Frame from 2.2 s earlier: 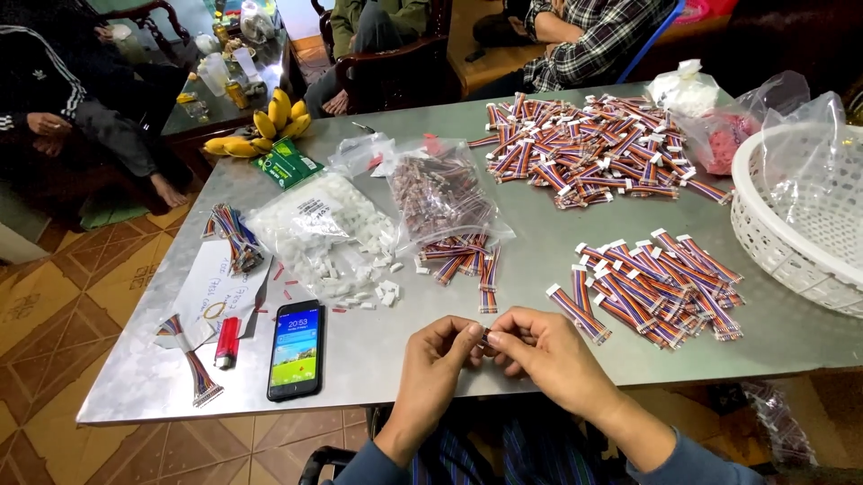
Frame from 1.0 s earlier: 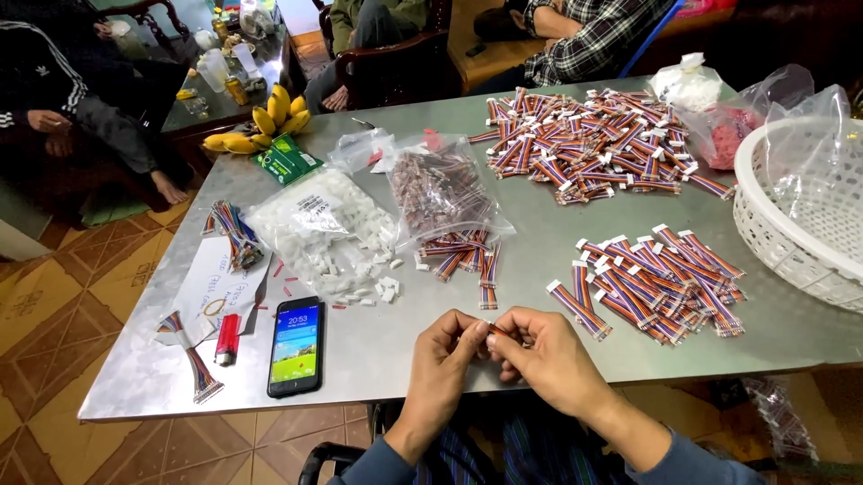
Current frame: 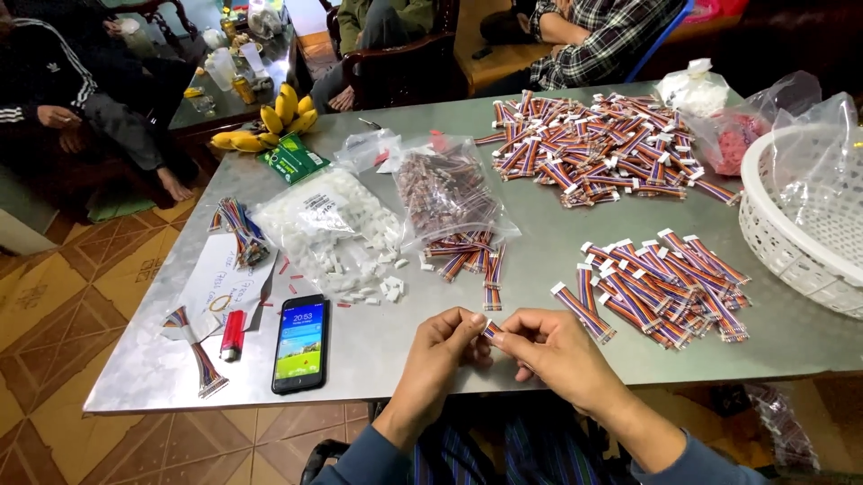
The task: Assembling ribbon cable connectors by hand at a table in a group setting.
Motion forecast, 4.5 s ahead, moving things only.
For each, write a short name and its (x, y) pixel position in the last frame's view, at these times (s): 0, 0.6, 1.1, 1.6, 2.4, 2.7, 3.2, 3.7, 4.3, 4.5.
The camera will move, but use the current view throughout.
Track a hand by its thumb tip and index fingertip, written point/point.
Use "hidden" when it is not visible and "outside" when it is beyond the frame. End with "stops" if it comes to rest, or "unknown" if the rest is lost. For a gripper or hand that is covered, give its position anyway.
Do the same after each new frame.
multicolored ribbon cable with white connector: (496, 334) (514, 361) (513, 361) (515, 363) (511, 361) (507, 363) (510, 363) (491, 340) stops
left hand: (483, 315)/(488, 331) (493, 334)/(498, 314) (492, 334)/(496, 316) (493, 338)/(498, 318) (492, 334)/(494, 315) (489, 334)/(493, 316) (491, 336)/(495, 320) (484, 321)/(488, 341) stops

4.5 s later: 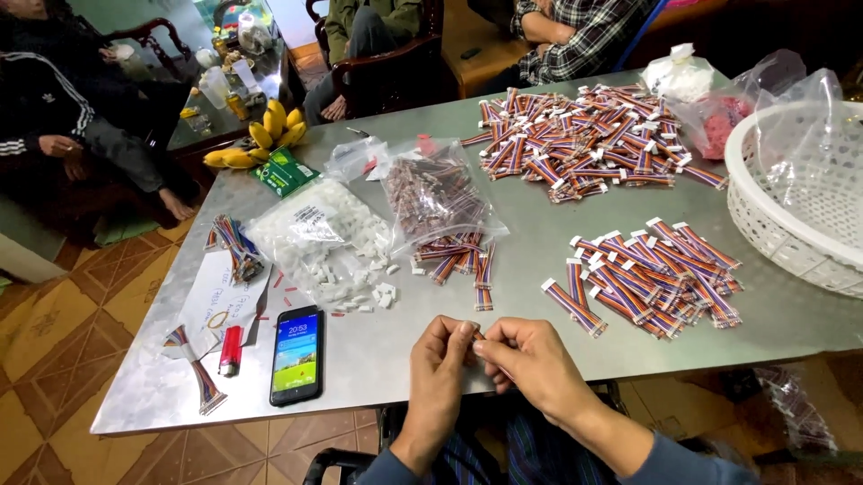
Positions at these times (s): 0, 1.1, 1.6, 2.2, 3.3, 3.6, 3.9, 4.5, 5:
multicolored ribbon cable with white connector: (480, 339) (524, 309) (535, 308) (534, 310) (480, 336) (553, 292) (533, 301) stops
multicolored ribbon cable: hidden hidden (450, 264) hidden (468, 335) (467, 299) (496, 313) (496, 323) (503, 338)
right hand: (475, 343)/(487, 361) (510, 311)/(517, 329) (514, 309)/(520, 326) (511, 315)/(517, 321) (483, 334)/(491, 352) (540, 292)/(545, 287) (490, 323)/(501, 341) (488, 338)/(500, 348) (491, 330)/(507, 345)

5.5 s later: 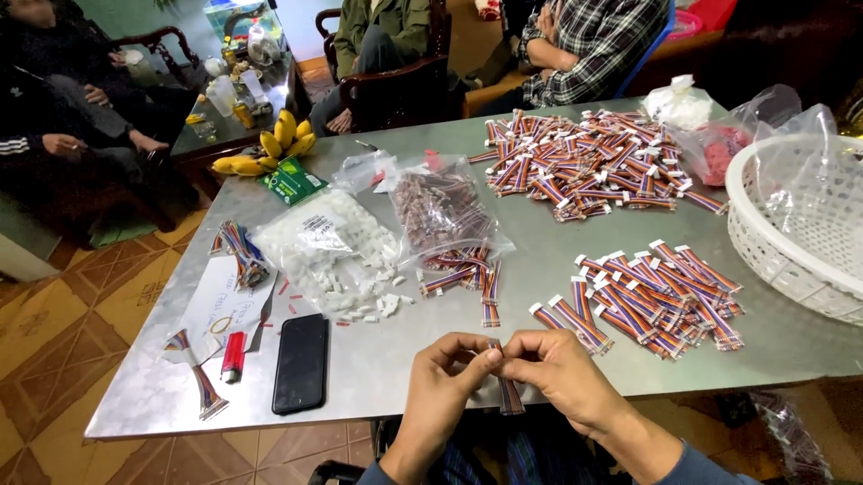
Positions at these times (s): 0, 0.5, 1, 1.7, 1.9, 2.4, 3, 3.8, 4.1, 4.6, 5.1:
multicolored ribbon cable: (507, 385) (516, 398) (494, 359) (504, 339) (501, 344) (508, 341) (501, 342) (499, 347) stops
small white plastic connector: hidden hidden hidden (356, 318) (383, 322) (458, 333) (484, 336) (487, 343) (488, 343) (487, 345) (491, 350)
left hand: (499, 352)/(497, 352) (503, 360)/(495, 364) (492, 348)/(486, 362) (367, 319)/(367, 309) (371, 319)/(369, 319) (463, 337)/(462, 327) (476, 335)/(484, 323) (483, 339)/(494, 328) (481, 340)/(493, 330) (483, 340)/(493, 332) (489, 352)/(495, 339)
right hand: (491, 363)/(508, 378) (494, 377)/(517, 384) (491, 364)/(499, 375) (499, 341)/(503, 353) (497, 344)/(504, 359) (506, 341)/(512, 357) (501, 346)/(493, 353) (501, 348)/(499, 363) (500, 348)/(498, 364) (501, 350)/(502, 368) (502, 353)/(505, 367)

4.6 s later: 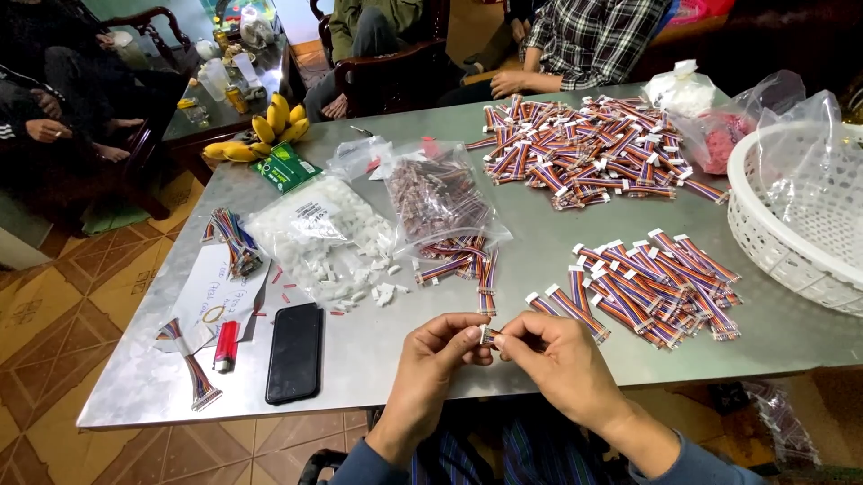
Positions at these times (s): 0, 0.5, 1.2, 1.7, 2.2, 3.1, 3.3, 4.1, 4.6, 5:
multicolored ribbon cable: (496, 337) (498, 341) (496, 336) (496, 337) (493, 339) (489, 344) (489, 344) (495, 355) (493, 339) (498, 343)
left hand: (479, 329)/(490, 321) (486, 341)/(492, 328) (484, 336)/(491, 327) (481, 337)/(490, 326) (478, 337)/(486, 330) (480, 326)/(485, 340) (479, 324)/(481, 346) (476, 323)/(474, 348) (479, 323)/(480, 344) (476, 322)/(478, 340)
right hand: (498, 339)/(499, 357) (499, 342)/(502, 356) (495, 340)/(494, 349) (491, 343)/(500, 356) (489, 342)/(494, 351) (487, 340)/(489, 352) (490, 341)/(491, 353) (485, 339)/(485, 351) (484, 343)/(489, 357) (482, 345)/(487, 357)

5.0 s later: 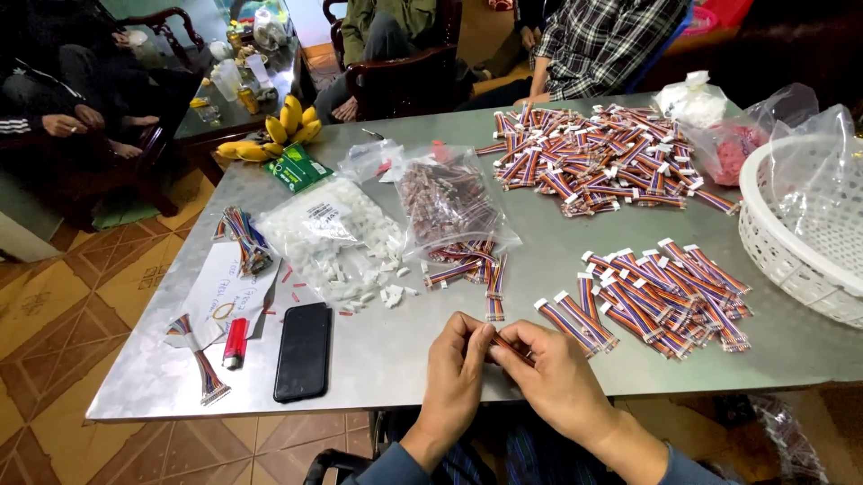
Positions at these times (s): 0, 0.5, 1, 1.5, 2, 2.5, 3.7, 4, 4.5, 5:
multicolored ribbon cable: (508, 346) (507, 331) (515, 324) (513, 325) (521, 322) (588, 309) stops
multicolored ribbon cable: (453, 273) (453, 273) (457, 269) (466, 304) (453, 306) (527, 324) (516, 342) (516, 368) (523, 390) (498, 342)
small white plastic connector: (494, 327) (498, 322) (503, 314) (503, 315) (510, 312) (555, 296) stops
left hand: (488, 325)/(489, 343) (481, 319)/(484, 326) (437, 279)/(445, 274) (450, 329)/(454, 329) (459, 335)/(454, 316) (512, 356)/(495, 347) (520, 369)/(512, 379) (509, 352)/(507, 346) (510, 349)/(507, 354) (492, 329)/(489, 344)
right hand: (492, 348)/(497, 360) (499, 336)/(503, 351) (510, 326)/(510, 338) (509, 327)/(510, 333) (518, 325)/(517, 331) (509, 333)/(516, 337) (506, 335)/(527, 352) (501, 346)/(523, 362) (500, 366)/(526, 375) (494, 344)/(493, 353)

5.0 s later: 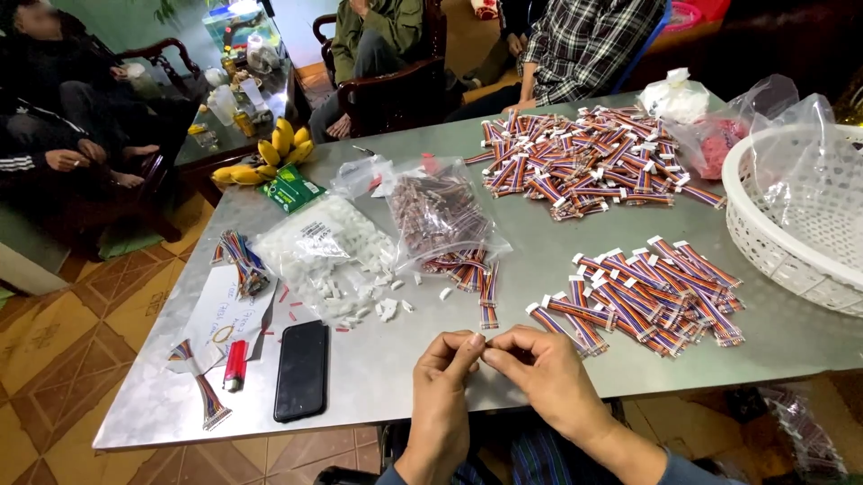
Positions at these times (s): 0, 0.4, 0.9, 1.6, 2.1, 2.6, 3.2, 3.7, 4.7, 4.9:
multicolored ribbon cable: (487, 350) (503, 334) (504, 341) (495, 343) (494, 345) (495, 346) (501, 358) (496, 352) stops
small white plastic connector: (445, 292) (445, 292) (458, 309) (478, 337) (480, 340) (482, 344) (492, 353) (485, 352) stops
left hand: (482, 338)/(479, 353) (454, 308)/(439, 295) (456, 326)/(455, 329) (470, 335)/(480, 324) (474, 337)/(487, 326) (477, 339)/(490, 327) (483, 356)/(493, 340) (479, 354)/(489, 341) (475, 337)/(487, 341) (474, 338)/(483, 354)
right hand: (485, 352)/(485, 361) (501, 335)/(504, 347) (503, 341)/(513, 358) (494, 346)/(490, 356) (493, 346)/(490, 363) (497, 347)/(496, 362) (502, 359)/(504, 371) (493, 355)/(496, 366) (488, 355)/(491, 365) (485, 356)/(488, 357)

